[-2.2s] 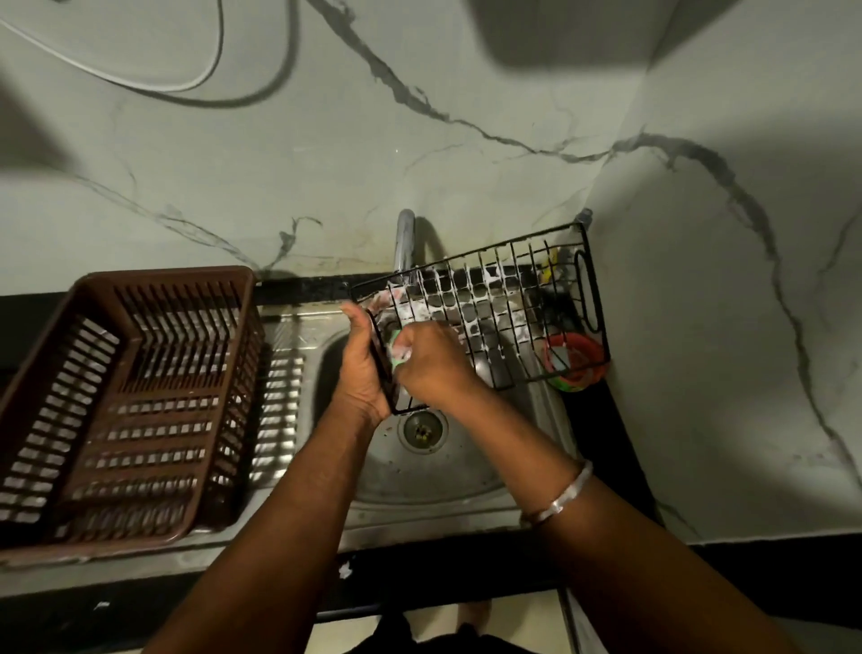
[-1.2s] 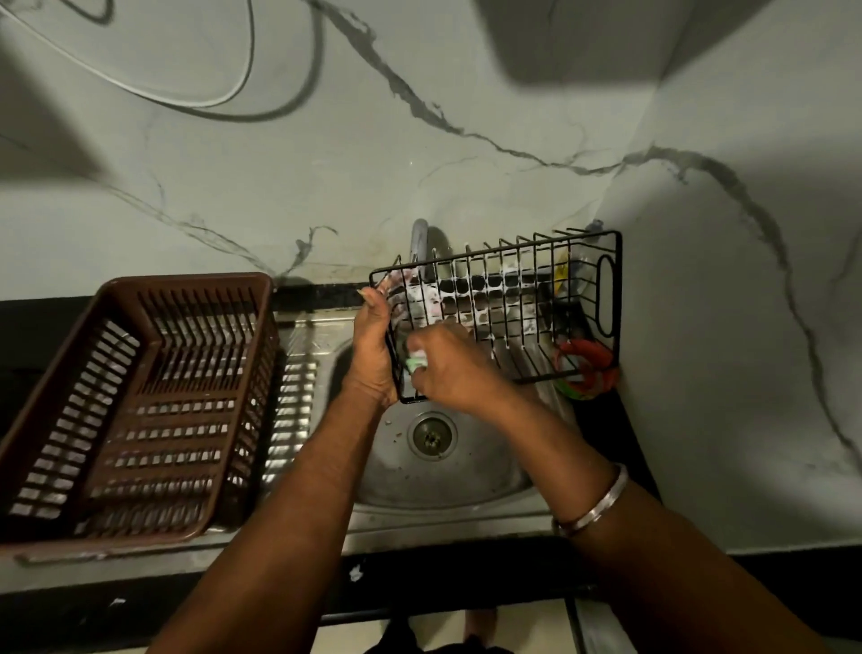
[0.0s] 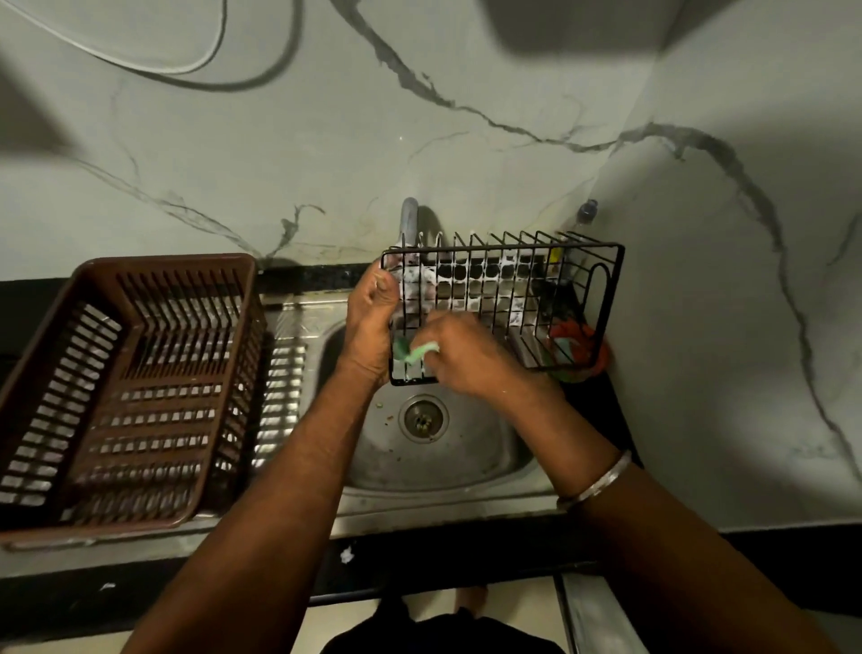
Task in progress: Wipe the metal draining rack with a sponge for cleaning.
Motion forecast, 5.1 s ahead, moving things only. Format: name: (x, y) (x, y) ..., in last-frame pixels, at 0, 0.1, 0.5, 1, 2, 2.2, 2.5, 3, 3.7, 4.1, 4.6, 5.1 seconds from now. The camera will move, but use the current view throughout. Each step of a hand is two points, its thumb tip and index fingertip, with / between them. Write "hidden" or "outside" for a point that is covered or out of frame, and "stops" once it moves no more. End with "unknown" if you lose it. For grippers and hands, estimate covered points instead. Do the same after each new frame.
black wire draining rack: (500, 303) (501, 307) (502, 308) (494, 304) (493, 297) (495, 298) (485, 293) (490, 275) (460, 294) (437, 284) (432, 276) (426, 274)
green sponge: (416, 352) (411, 364) (416, 339) (425, 350) (435, 332) (438, 333) (438, 346) (434, 319) (428, 313) (415, 330) (416, 331) (420, 325)
left hand: (407, 268)/(415, 276) (407, 270)/(416, 286) (409, 265)/(414, 266) (409, 266)/(413, 285) (406, 255)/(401, 259) (408, 255)/(403, 269) (400, 252)/(399, 267) (390, 272)/(373, 245) (368, 279)/(412, 281) (342, 275)/(391, 271) (336, 271)/(385, 267) (340, 261)/(381, 263)
right hand: (426, 356)/(410, 348) (424, 363)/(412, 352) (431, 341)/(418, 330) (444, 351)/(429, 339) (456, 340)/(444, 335) (459, 339)/(447, 336) (447, 381)/(438, 335) (460, 337)/(442, 318) (450, 331)/(441, 318) (438, 340)/(430, 326) (434, 348)/(423, 337) (433, 371)/(427, 335)

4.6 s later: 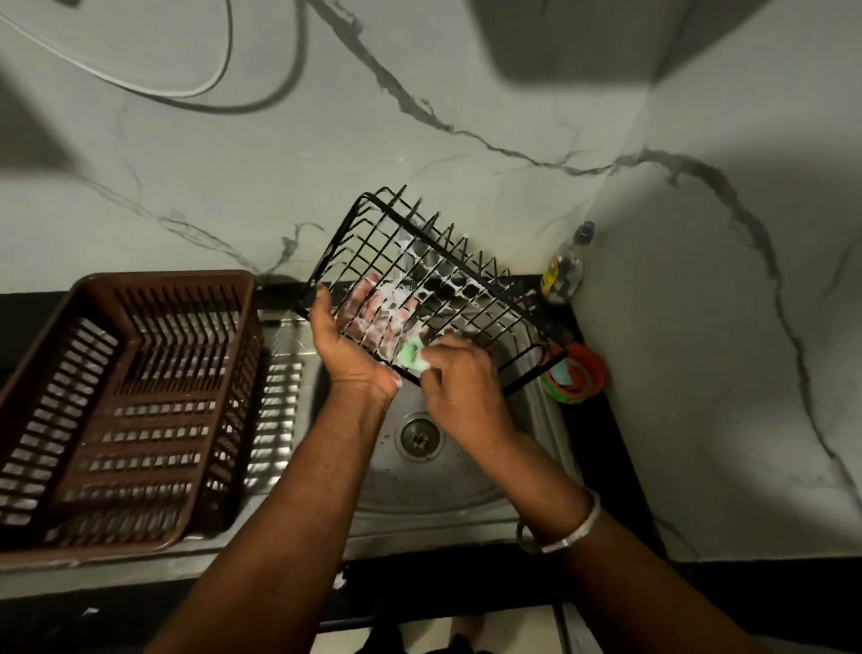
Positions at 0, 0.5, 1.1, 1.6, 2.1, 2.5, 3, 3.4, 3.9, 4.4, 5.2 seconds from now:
black wire draining rack: (428, 297) (423, 295) (456, 282) (453, 288) (444, 277) (445, 277) (446, 276) (461, 266) (475, 271) (517, 268) (495, 283)
green sponge: (412, 352) (416, 346) (428, 342) (439, 338) (413, 360) (425, 351) (419, 347) (431, 358) (430, 371) (414, 376) (420, 336)
left hand: (333, 291)/(382, 288) (336, 281)/(378, 284) (443, 320)/(423, 288) (417, 293)/(423, 298) (388, 285)/(425, 277) (407, 280)/(425, 290) (393, 274)/(411, 283) (415, 261)/(419, 269) (419, 250)/(426, 251) (471, 269)/(452, 241) (408, 324)/(421, 303)
right hand: (430, 369)/(419, 358) (429, 392)/(423, 356) (419, 369)/(420, 340) (451, 347)/(453, 327) (425, 374)/(423, 358) (436, 370)/(431, 358) (436, 364)/(430, 367) (446, 363)/(432, 351) (447, 359)/(425, 348) (430, 396)/(423, 356) (428, 336)/(430, 321)

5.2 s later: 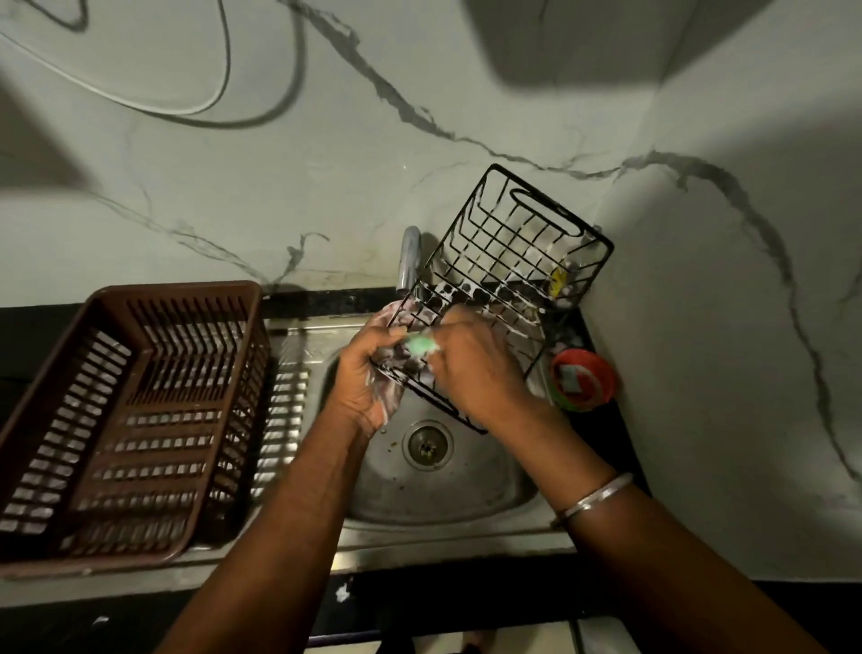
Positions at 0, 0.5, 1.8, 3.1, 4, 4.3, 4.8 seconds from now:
black wire draining rack: (496, 293) (498, 291) (501, 284) (513, 320) (507, 295) (514, 302) (507, 292)
green sponge: (420, 347) (404, 354) (417, 356) (432, 409) (400, 370) (405, 355) (403, 347)
left hand: (406, 335)/(421, 313) (403, 332)/(410, 304) (401, 315)/(393, 277) (405, 292)/(407, 288) (411, 259)/(403, 262) (414, 272)/(410, 271) (413, 267)/(407, 263)
right hand: (429, 347)/(430, 331) (416, 360)/(407, 344) (432, 355)/(429, 337) (425, 389)/(419, 376) (399, 379)/(395, 368) (403, 354)/(397, 344) (408, 357)/(398, 350)

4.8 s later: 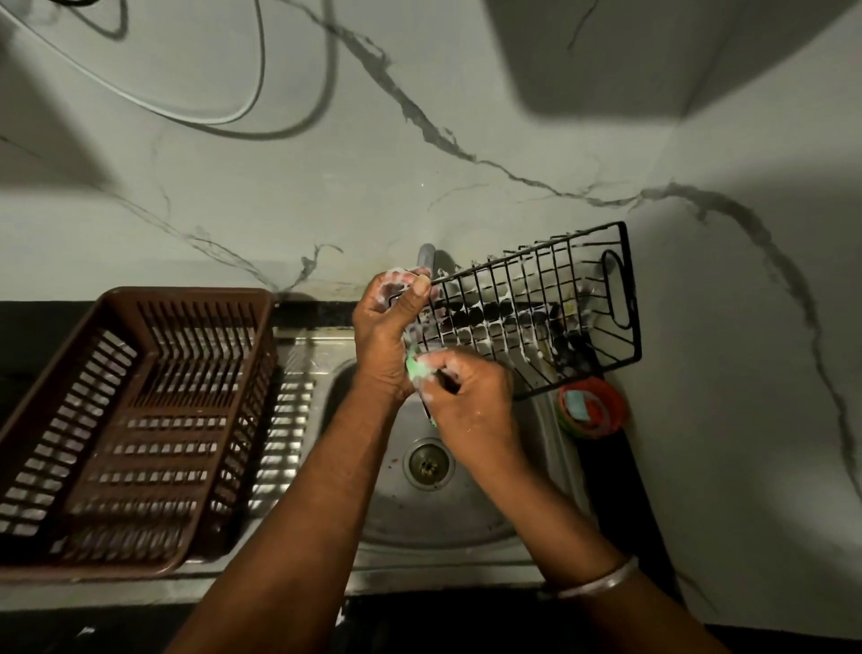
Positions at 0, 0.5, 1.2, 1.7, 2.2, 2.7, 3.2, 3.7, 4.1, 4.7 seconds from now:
black wire draining rack: (525, 318) (530, 344) (522, 355) (513, 354) (521, 370) (501, 362) (509, 355) (509, 358) (504, 344) (522, 351)
green sponge: (418, 368) (438, 408) (436, 418) (441, 411) (447, 396) (437, 403) (417, 389) (409, 386) (414, 391) (444, 368)
left hand: (432, 288)/(425, 283) (438, 302)/(430, 296) (436, 304)/(426, 300) (436, 296)/(425, 289) (500, 325)/(486, 258) (427, 361)/(417, 303) (414, 368)/(411, 303) (413, 362)/(414, 312) (403, 349)/(405, 303) (424, 352)/(425, 305)
right hand: (422, 379)/(413, 371) (440, 410)/(433, 412) (445, 411)/(431, 403) (448, 447)/(437, 398) (445, 416)/(431, 399) (419, 423)/(412, 382) (423, 393)/(417, 390) (419, 391)/(411, 383) (438, 397)/(425, 386) (446, 376)/(443, 364)

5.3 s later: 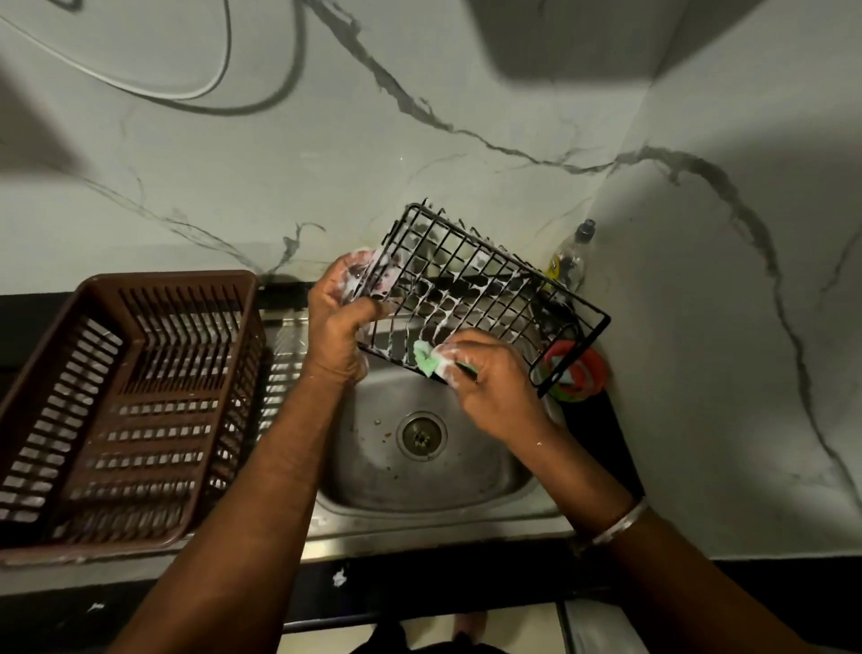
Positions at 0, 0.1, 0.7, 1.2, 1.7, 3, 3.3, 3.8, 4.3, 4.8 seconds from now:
black wire draining rack: (474, 298) (475, 298) (471, 270) (452, 298) (444, 301) (431, 288) (432, 278) (465, 279) (462, 285) (450, 275)
green sponge: (428, 359) (423, 354) (426, 323) (422, 311) (393, 337) (412, 343) (408, 347) (413, 343) (446, 325) (421, 374)
left hand: (385, 310)/(385, 263) (388, 303)/(381, 258) (427, 273)/(362, 244) (375, 284)/(407, 296) (353, 279)/(410, 293) (345, 273)/(408, 281) (346, 264)/(407, 273) (415, 257)/(425, 268) (407, 280)/(432, 291) (391, 277)/(428, 289)
right hand: (439, 367)/(431, 352) (428, 380)/(432, 351) (445, 326)/(436, 323) (438, 319)/(433, 306) (416, 345)/(407, 337) (423, 346)/(418, 337) (420, 358)/(414, 347) (415, 356)/(414, 348) (447, 329)/(448, 306) (420, 360)/(414, 346)

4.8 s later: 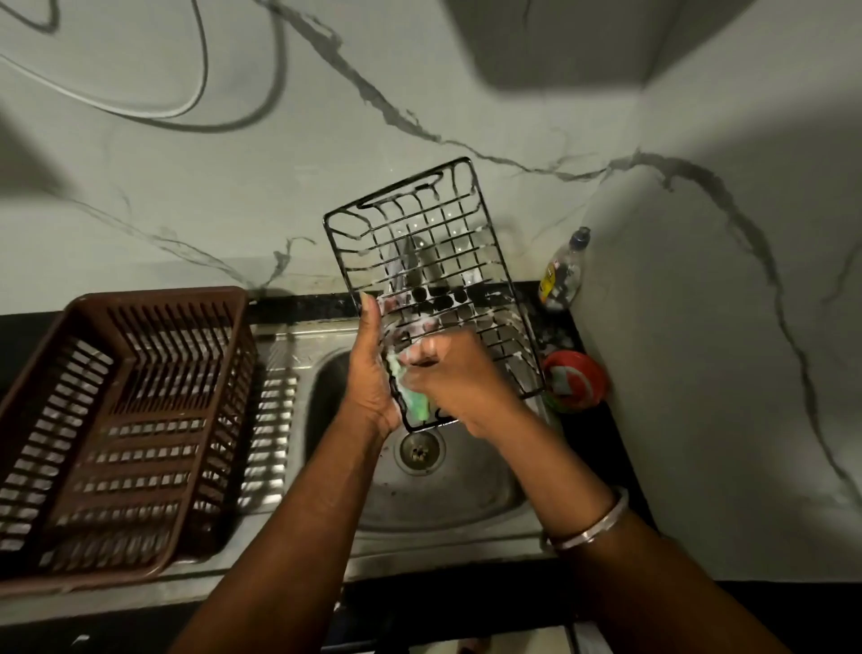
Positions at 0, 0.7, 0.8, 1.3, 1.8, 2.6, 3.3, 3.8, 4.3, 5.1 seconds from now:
black wire draining rack: (438, 291) (433, 285) (434, 289) (431, 280) (438, 281) (441, 275) (478, 282) (463, 282) (477, 286) (475, 268)
green sponge: (411, 394) (416, 388) (414, 409) (413, 397) (417, 369) (412, 388) (422, 328) (393, 381) (400, 386) (388, 391)
left hand: (376, 295)/(416, 305) (376, 293)/(416, 302) (375, 294)/(414, 302) (379, 284)/(403, 295) (388, 284)/(416, 297) (404, 277)/(405, 286) (412, 333)/(421, 319) (396, 347)/(409, 302) (397, 350)/(408, 294) (398, 347)/(399, 285)
right hand: (409, 379)/(403, 364) (415, 378)/(411, 370) (410, 393)/(404, 381) (409, 388)/(404, 372) (414, 374)/(409, 365) (409, 414)/(393, 368) (415, 349)/(413, 328) (404, 379)/(391, 369) (421, 383)/(402, 374) (413, 387)/(392, 383)

